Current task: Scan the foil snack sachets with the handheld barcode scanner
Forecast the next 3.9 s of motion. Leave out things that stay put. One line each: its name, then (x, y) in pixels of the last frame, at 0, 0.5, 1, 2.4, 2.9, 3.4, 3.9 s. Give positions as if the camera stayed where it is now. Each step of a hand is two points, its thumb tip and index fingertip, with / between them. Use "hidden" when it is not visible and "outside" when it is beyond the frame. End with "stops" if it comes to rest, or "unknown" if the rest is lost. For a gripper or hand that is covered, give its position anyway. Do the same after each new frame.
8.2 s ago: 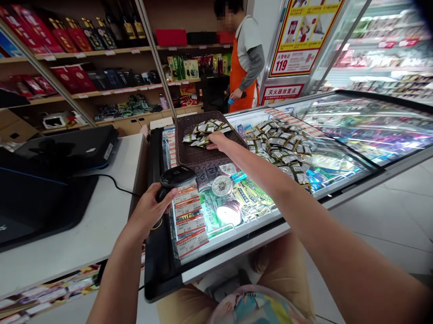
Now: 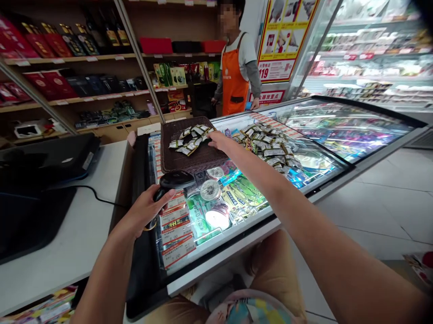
black handheld barcode scanner: (175, 181) (171, 184) (206, 187) (215, 181) (173, 183) (159, 191) (190, 191)
gold-edged foil snack sachet: (205, 134) (222, 149) (243, 166) hidden hidden hidden hidden
gold-edged foil snack sachet: hidden hidden (193, 147) (193, 147) (193, 147) (208, 156) (227, 169)
left hand: (178, 192)/(168, 199) (175, 194)/(165, 202) (213, 198)/(198, 205) (221, 193)/(205, 199) (178, 192)/(168, 200) (164, 199)/(159, 207) (196, 202)/(185, 207)

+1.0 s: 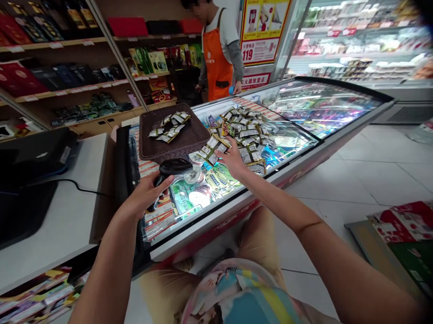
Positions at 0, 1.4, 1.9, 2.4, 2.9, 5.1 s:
black handheld barcode scanner: (174, 167) (182, 162) (144, 166) (132, 175) (160, 172) (142, 159)
gold-edged foil snack sachet: (171, 134) (171, 134) (171, 134) (184, 142) (199, 152) hidden
left hand: (178, 176)/(169, 184) (187, 171)/(175, 179) (148, 174)/(142, 183) (135, 182)/(134, 191) (164, 181)/(158, 188) (148, 167)/(141, 177)

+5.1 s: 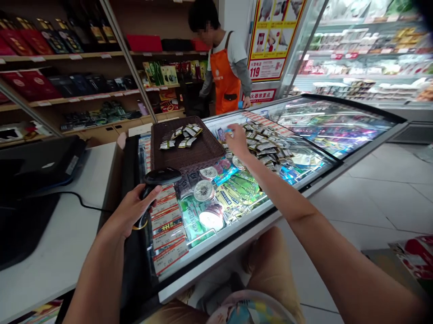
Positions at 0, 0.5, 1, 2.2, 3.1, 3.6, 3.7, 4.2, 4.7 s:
black handheld barcode scanner: (160, 177) (138, 176) (160, 183) (213, 192) (153, 187) (146, 191) (150, 192) (191, 206) (230, 208)
gold-edged foil snack sachet: (167, 144) hidden hidden (273, 147) hidden hidden hidden hidden hidden
gold-edged foil snack sachet: hidden hidden hidden hidden (185, 143) (179, 145) (183, 148) (229, 168) (246, 194)
left hand: (168, 188)/(157, 196) (141, 184)/(138, 195) (164, 194)/(155, 202) (220, 206)/(200, 211) (155, 197)/(149, 205) (149, 200)/(144, 209) (153, 202)/(149, 208) (196, 220)/(185, 224) (235, 222)/(218, 224)

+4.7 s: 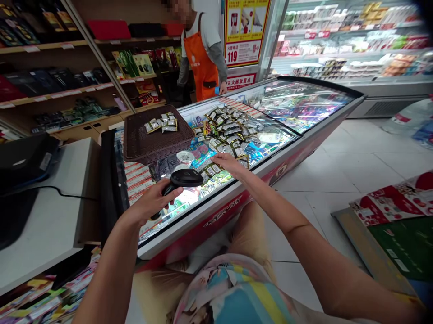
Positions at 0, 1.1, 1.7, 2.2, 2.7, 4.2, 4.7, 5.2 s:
black handheld barcode scanner: (185, 179) (136, 172) (115, 178) (124, 182) (166, 180) (137, 174) (117, 178) (119, 185)
gold-edged foil snack sachet: (169, 126) (169, 126) (164, 131) (159, 138) (202, 175) hidden hidden hidden
gold-edged foil snack sachet: hidden hidden hidden hidden (165, 118) (165, 118) (162, 120) (158, 122)
left hand: (185, 188)/(177, 194) (142, 181)/(134, 189) (115, 186)/(116, 195) (126, 193)/(121, 201) (167, 190)/(163, 194) (140, 185)/(135, 192) (116, 186)/(116, 196) (117, 193)/(118, 203)
right hand: (209, 159)/(214, 163) (197, 137)/(197, 133) unknown

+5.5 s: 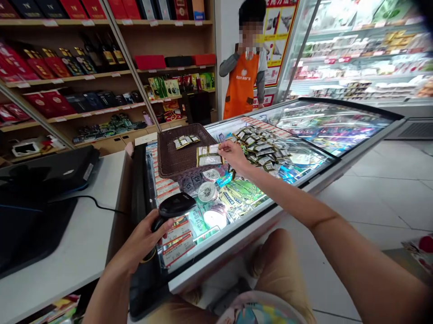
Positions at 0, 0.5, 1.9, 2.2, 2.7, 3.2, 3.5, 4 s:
black handheld barcode scanner: (175, 206) (215, 205) (221, 189) (190, 176) (162, 160) (171, 165) (170, 146) (180, 135)
gold-edged foil snack sachet: (210, 156) (240, 193) (245, 179) (245, 163) hidden hidden hidden hidden
gold-edged foil snack sachet: (189, 140) (189, 140) (189, 140) (189, 140) (192, 138) (194, 136) (207, 144) (211, 142)
left hand: (177, 219)/(172, 222) (218, 218)/(204, 223) (226, 201)/(211, 206) (195, 189)/(184, 195) (166, 166)/(163, 177) (174, 171)/(171, 179) (172, 155)/(166, 163) (182, 142)/(175, 152)
right hand: (216, 151)/(220, 150) (247, 180)/(248, 179) (256, 169)/(257, 170) (252, 149)/(250, 145) unknown

